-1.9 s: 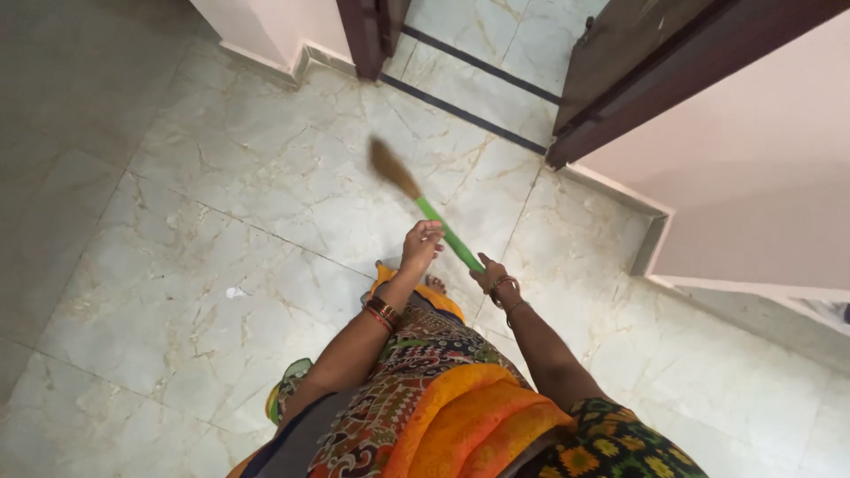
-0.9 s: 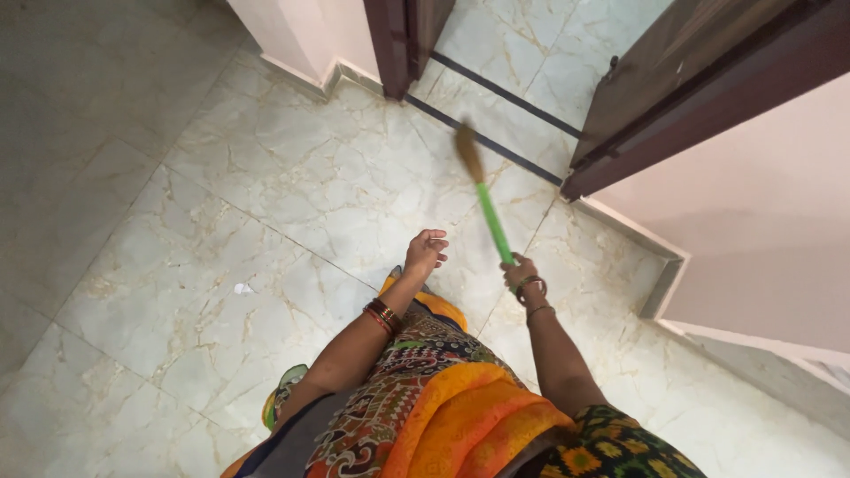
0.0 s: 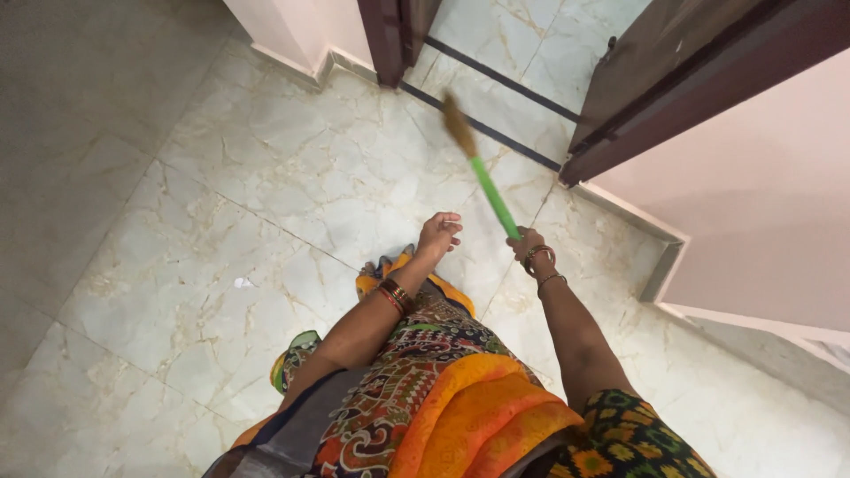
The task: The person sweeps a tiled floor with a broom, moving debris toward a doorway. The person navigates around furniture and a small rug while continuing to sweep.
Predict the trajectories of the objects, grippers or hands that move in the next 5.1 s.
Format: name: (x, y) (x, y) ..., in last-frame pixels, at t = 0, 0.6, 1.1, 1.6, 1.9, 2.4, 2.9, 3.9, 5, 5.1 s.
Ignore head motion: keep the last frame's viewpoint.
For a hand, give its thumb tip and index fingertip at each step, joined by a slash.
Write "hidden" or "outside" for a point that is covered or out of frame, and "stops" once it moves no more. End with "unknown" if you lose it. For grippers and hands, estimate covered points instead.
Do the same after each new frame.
grass broom with green handle: (478, 167) (430, 174) (516, 120) (495, 104) (574, 39) (497, 68) (394, 134) (440, 81) outside outside
left hand: (455, 227)/(458, 220) (439, 185)/(441, 179) (432, 137)/(435, 134) (468, 103)/(470, 100) (488, 89)/(488, 85) (472, 103)/(473, 99) (426, 131)/(426, 126) (443, 107)/(435, 101) outside outside
right hand: (506, 240)/(513, 229) (471, 216)/(472, 212) (504, 185)/(510, 178) (532, 165)/(539, 156) (567, 100)/(579, 98) (523, 118)/(528, 114) (460, 176)/(466, 172) (463, 130)/(460, 135) outside outside

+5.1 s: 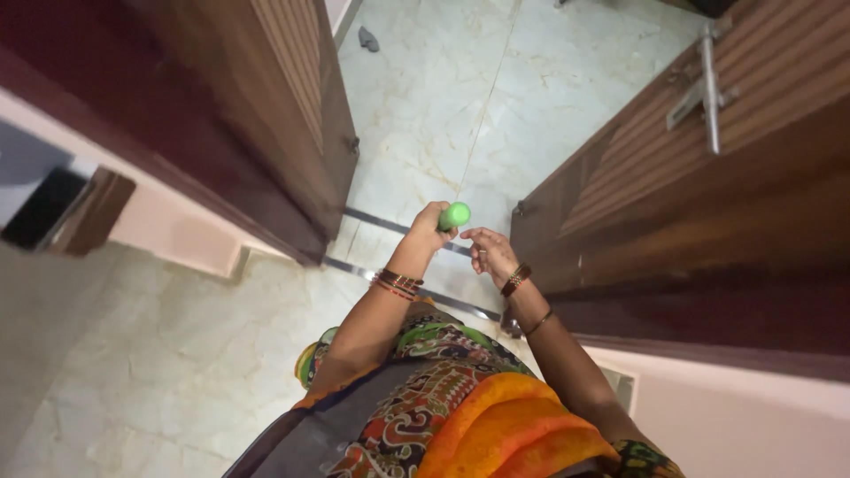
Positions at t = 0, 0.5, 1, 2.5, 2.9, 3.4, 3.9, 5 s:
grass broom with green handle: (454, 215) (437, 95) (490, 4) outside outside outside outside outside
left hand: (448, 202)/(448, 205) (460, 97)/(459, 101) outside/(514, 8) outside outside outside outside outside
right hand: (473, 234)/(464, 238) (471, 111)/(456, 117) outside/(489, 1) outside outside outside outside outside

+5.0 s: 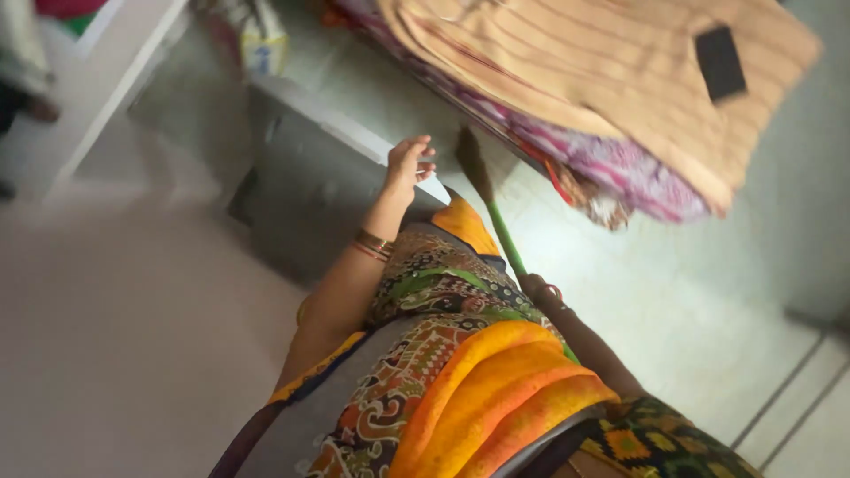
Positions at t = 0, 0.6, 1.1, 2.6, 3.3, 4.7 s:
grass broom with green handle: (494, 212) (528, 263) (604, 321) (576, 343) (648, 355) (582, 340)
left hand: (425, 145)/(428, 141) (522, 225)/(523, 223) (568, 269)/(570, 267) (622, 347)/(618, 346) (634, 320)/(624, 321) (616, 347)/(618, 347)
right hand: (515, 281)/(517, 281) (503, 336)/(506, 343) (577, 370)/(571, 379) (583, 391)/(581, 390) (613, 400)/(609, 406) (579, 394)/(574, 393)

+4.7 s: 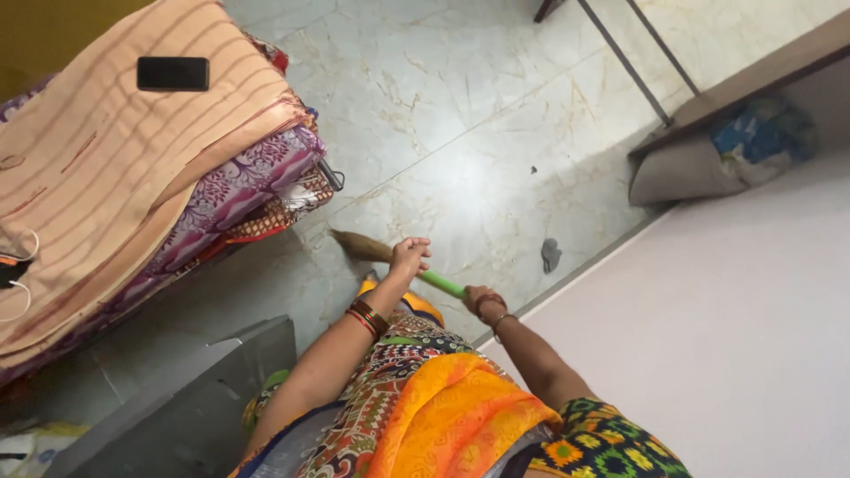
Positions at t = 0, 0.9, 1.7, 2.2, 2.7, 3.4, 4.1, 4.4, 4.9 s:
grass broom with green handle: (414, 270) (370, 200) (371, 160) (509, 125) (520, 172) (537, 151) (360, 277) (462, 181) (414, 252)
left hand: (423, 246)/(427, 242) (375, 179)/(381, 178) (395, 152)/(401, 151) (438, 126)/(444, 127) (480, 124)/(485, 125) (507, 101)/(511, 107) (483, 156)/(483, 163) (487, 156)/(483, 161) (491, 127)/(491, 134)
right hand: (463, 296)/(467, 295) (403, 230)/(408, 233) (407, 201)/(414, 205) (506, 173)/(511, 182) (546, 216)/(547, 222) (506, 215)/(511, 226) (338, 251)/(331, 259) (411, 198)/(407, 208) (372, 230)/(371, 246)

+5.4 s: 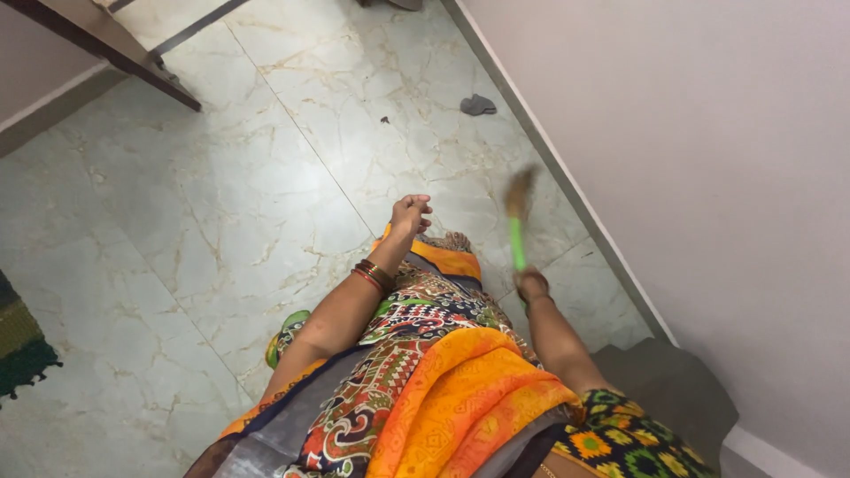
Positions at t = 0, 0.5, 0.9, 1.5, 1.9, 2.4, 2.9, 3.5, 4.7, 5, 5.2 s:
grass broom with green handle: (515, 226) (489, 134) (457, 113) (445, 56) (444, 46) (427, 114) (440, 161) (382, 258) (386, 241) (327, 183) (307, 121)
small grey cloth scrap: (477, 105) (477, 105) (365, 103) (264, 139) (264, 139) (264, 139) (264, 139) (264, 139) (264, 139) (264, 139) (265, 119)
left hand: (422, 199)/(426, 199) (395, 189)/(400, 185) (408, 154)/(412, 150) (401, 148)/(402, 144) (397, 171)/(398, 167) (400, 167)/(399, 161) (394, 197)/(394, 191) (372, 237)/(370, 231) (361, 214)/(357, 211) (371, 243)/(366, 240) (370, 244)/(366, 241)
right hand: (512, 269)/(520, 269) (503, 197)/(510, 198) (516, 158)/(520, 150) (506, 88)/(511, 87) (485, 70)/(490, 67) (469, 136)/(474, 134) (473, 184)/(482, 185) (443, 230)/(438, 220) (411, 191)/(408, 190) (367, 152)/(378, 152) (363, 120)/(370, 117)

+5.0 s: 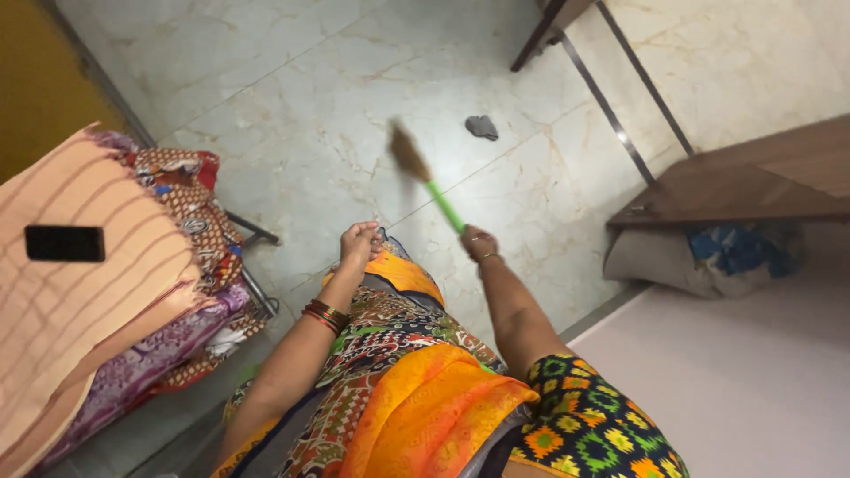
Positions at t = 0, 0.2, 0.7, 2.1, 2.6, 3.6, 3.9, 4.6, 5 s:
grass broom with green handle: (433, 190) (491, 175) (389, 236) (358, 166) (339, 116) (495, 86) (411, 104) (433, 63) (200, 99)
small grey cloth scrap: (481, 127) (500, 131) (628, 152) stops
left hand: (372, 231)/(375, 226) (370, 231)/(374, 227) (402, 215)/(407, 213) (316, 167)/(320, 165) (308, 148)/(314, 145) (339, 91)/(345, 89) (364, 85)/(369, 84) (319, 60)/(325, 58) (227, 56)/(233, 52)
right hand: (462, 230)/(463, 240) (492, 228)/(495, 234) (443, 283)/(445, 276) (393, 212)/(400, 219) (373, 187)/(383, 183) (478, 139)/(483, 149) (451, 165)/(461, 162) (442, 132)/(453, 132) (269, 119)/(272, 114)

